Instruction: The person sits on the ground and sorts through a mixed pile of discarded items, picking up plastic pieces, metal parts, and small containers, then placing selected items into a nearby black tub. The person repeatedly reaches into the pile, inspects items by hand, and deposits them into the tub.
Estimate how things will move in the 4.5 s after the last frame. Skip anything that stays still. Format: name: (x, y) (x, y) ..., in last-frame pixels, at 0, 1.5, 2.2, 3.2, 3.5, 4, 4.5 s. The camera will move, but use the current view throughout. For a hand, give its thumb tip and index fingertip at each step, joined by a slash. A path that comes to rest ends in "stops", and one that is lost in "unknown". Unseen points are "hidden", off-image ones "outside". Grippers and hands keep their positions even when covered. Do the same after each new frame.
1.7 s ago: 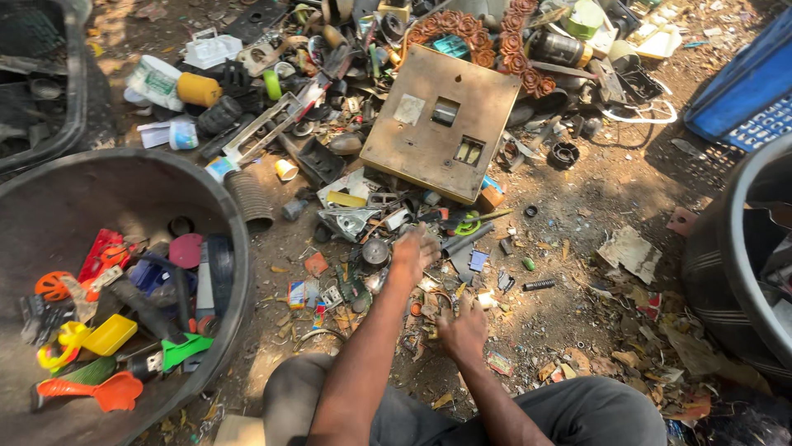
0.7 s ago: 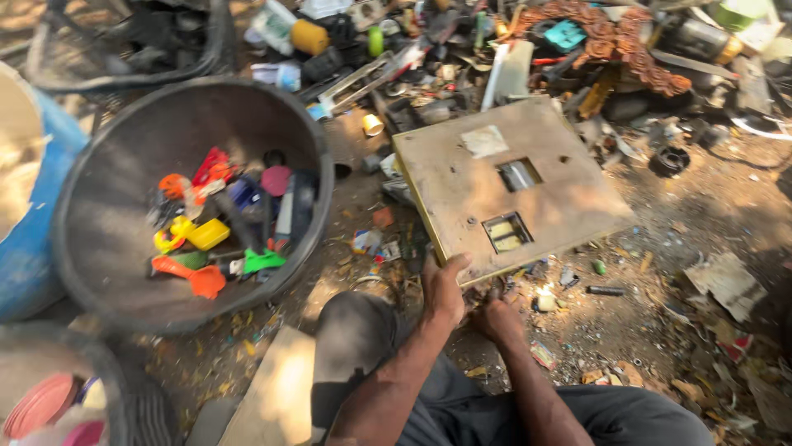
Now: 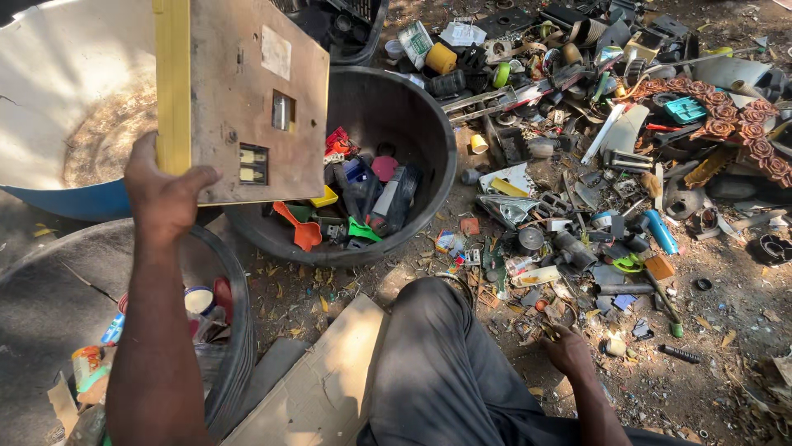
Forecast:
tan square panel with cutouts: (254, 105) (346, 144) stops
silver triangular reflector: (507, 211) (507, 211) (525, 238) hidden hidden hidden hidden
dark gray cylindrical part: (574, 250) (574, 250) (574, 250) (574, 250) (574, 247) (531, 267) (518, 246)
small brown ring: (553, 328) (567, 316) (569, 313) hidden hidden hidden hidden
left hand: (216, 172)/(184, 139) (466, 200)/(458, 180) (528, 254)/(528, 229) (515, 263)/(512, 261) (520, 265)/(516, 266) (524, 253)/(521, 252) (517, 237)/(514, 234)
right hand: (538, 338)/(552, 326) (551, 339)/(564, 327) (553, 333)/(565, 321) (612, 281)/(612, 270) (578, 266)/(594, 253) (553, 277)/(560, 275) (516, 253)/(535, 224)

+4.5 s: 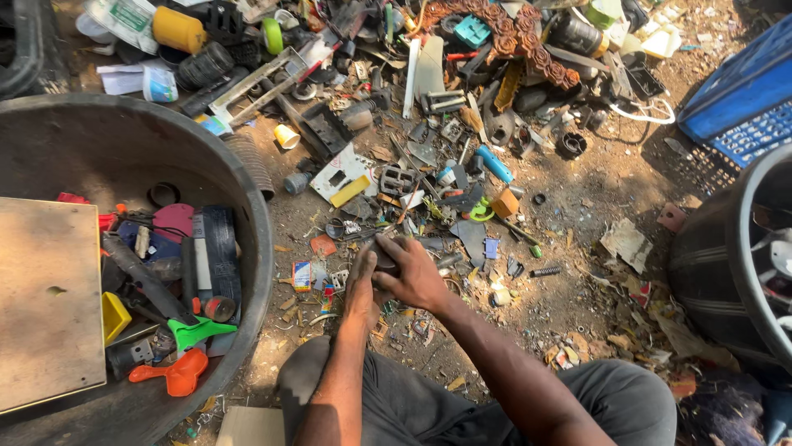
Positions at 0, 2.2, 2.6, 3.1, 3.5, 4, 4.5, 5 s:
green ribbed plastic strip: (401, 303) (401, 303) (401, 303) (462, 306) (633, 314) hidden hidden hidden
curved dark cable piece: (323, 318) (323, 318) (323, 318) (323, 318) (323, 318) (323, 318) (422, 307) (491, 294)
left hand: (376, 261)/(371, 248) (357, 275)/(340, 264) (397, 287)/(378, 276) (433, 303)/(437, 304) (360, 274)/(341, 274) (401, 264)/(393, 257) (382, 282)/(380, 281) (429, 307)/(422, 297)
right hand: (382, 279)/(387, 235) outside (483, 336)/(483, 307) (481, 327)/(476, 305) (611, 312)/(606, 304) (540, 308)/(535, 290) (433, 317)/(439, 323) (501, 299)/(504, 297)

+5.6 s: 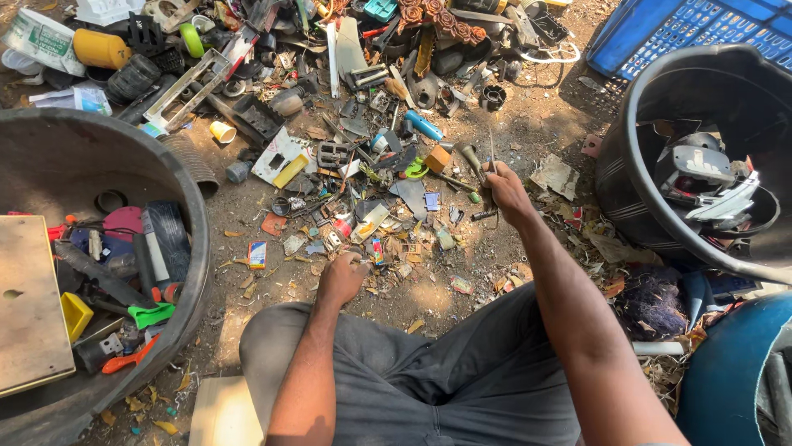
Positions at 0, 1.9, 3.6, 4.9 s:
left hand: (368, 267)/(359, 258) (372, 269)/(361, 254) (375, 265)/(365, 254) (367, 237)/(368, 241)
right hand: (480, 184)/(477, 183) outside unknown

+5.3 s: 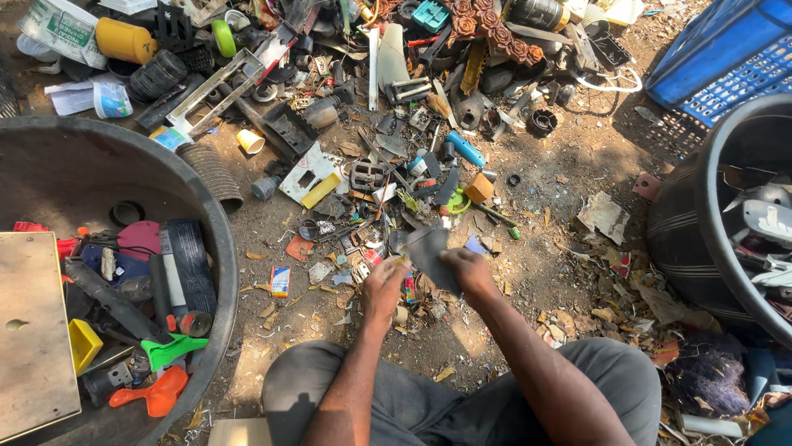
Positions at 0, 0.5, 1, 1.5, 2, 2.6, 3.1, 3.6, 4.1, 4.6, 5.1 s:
flat gray plastic shard: (429, 256) (362, 265) (397, 279) (396, 274) (393, 275) (496, 290) hidden hidden hidden hidden hidden
cream flat plastic strip: (421, 273) (421, 273) (421, 273) (421, 273) (421, 273) (421, 273) (421, 273) (421, 273) (421, 273) (421, 273) (370, 304)
dark tapered plastic blade: hidden hidden hidden hidden hidden hidden (466, 253) (439, 244) (519, 239) hidden hidden
flat black plastic strip: hidden (453, 195) (449, 189) (443, 212) (436, 234) (500, 254) hidden hidden hidden hidden hidden
left hand: (403, 269)/(397, 265) (343, 259)/(346, 259) (385, 265)/(379, 259) (374, 256)/(369, 254) (373, 257)/(371, 253) (374, 261)/(383, 261) (378, 267)/(381, 269) (379, 263)/(379, 261) (382, 266)/(382, 267) (413, 265)/(412, 254) (380, 315)/(368, 292)
right hand: (447, 252)/(442, 256) (410, 245)/(406, 243) (441, 214)/(444, 204) (448, 237)/(441, 225) (450, 243)/(455, 251) (511, 276)/(522, 260) (465, 250)/(463, 246) (456, 256)/(456, 253) (564, 250)/(558, 242) (488, 286)/(490, 272) (443, 274)/(448, 275)

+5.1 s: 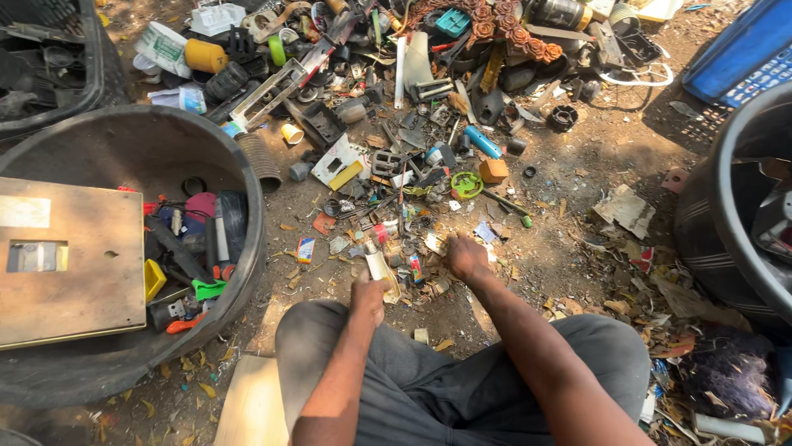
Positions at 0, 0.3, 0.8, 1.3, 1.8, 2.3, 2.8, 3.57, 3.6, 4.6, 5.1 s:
orange plastic block: (494, 171) (494, 171) (494, 171) (494, 171) (494, 171) (494, 171) (494, 171) (494, 171) (494, 171) (344, 213) (213, 184)
cream flat plastic strip: (379, 269) (396, 273) (375, 249) (391, 258) (409, 266) (406, 261) (406, 261) (406, 261) (406, 264) (338, 244) (197, 240)
dark stick with green tip: (509, 206) (509, 206) (509, 206) (509, 206) (509, 206) (509, 206) (494, 201) (548, 206) (546, 206) (347, 221) (202, 249)
left hand: (389, 281)/(381, 262) (392, 259)/(398, 254) (384, 255)/(376, 237) (385, 241)/(392, 238) (396, 243)/(408, 243) (388, 241)/(410, 242) (405, 251)/(406, 239) (403, 248)/(404, 236) (403, 247)/(404, 236) (295, 226)/(322, 210) (362, 229)/(370, 227)
right hand: (450, 249)/(456, 251) (450, 247)/(451, 245) (434, 280)/(442, 268) (479, 262)/(480, 264) (463, 260)/(463, 264) (483, 228)/(482, 233) (501, 212)/(504, 198) (552, 185)/(543, 192) (547, 183)/(540, 190) (321, 244)/(333, 186) (462, 187)/(470, 178)

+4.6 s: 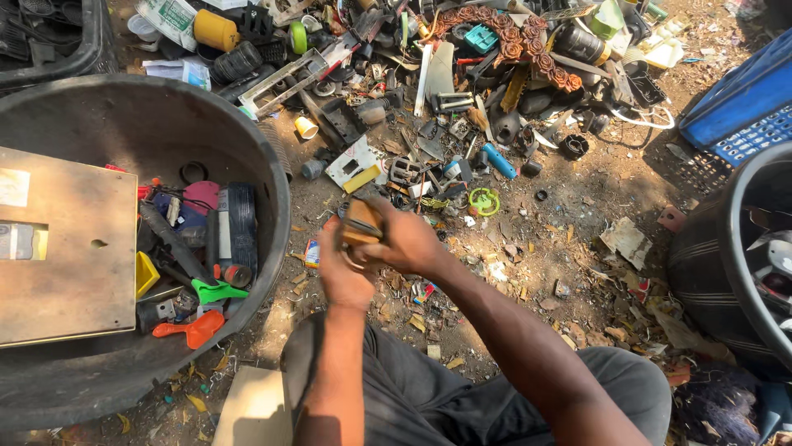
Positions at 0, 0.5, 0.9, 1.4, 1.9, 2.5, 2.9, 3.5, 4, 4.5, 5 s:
lime green plastic wheel: (484, 201) (485, 194) (489, 212) (330, 195) (179, 324) stops
orange plastic block: (361, 221) (222, 178) stops
cream flat plastic strip: (350, 251) (200, 238) stops
dark stick with green tip: (360, 228) (203, 247) stops
small clear bottle with red label: (402, 241) (402, 241) (402, 239) (292, 223) (178, 280) hidden hidden hidden hidden hidden hidden
left hand: (321, 235)/(351, 221) (381, 239)/(387, 237) (399, 246)/(387, 227) (297, 231)/(295, 218) (388, 262)/(390, 239) (377, 248)/(376, 244) (310, 268)/(299, 258) (393, 260)/(395, 254) (397, 266)/(402, 260) (399, 261)/(391, 261) (397, 265)/(397, 267)
right hand: (354, 259)/(367, 196) (480, 202)/(488, 193) (503, 206)/(506, 208) (405, 196)/(396, 184) (438, 247)/(437, 247) (445, 282)/(441, 266) (445, 273)/(446, 272) (445, 279)/(451, 283) (446, 263)/(447, 263) (431, 277)/(430, 278) (440, 301)/(441, 306)

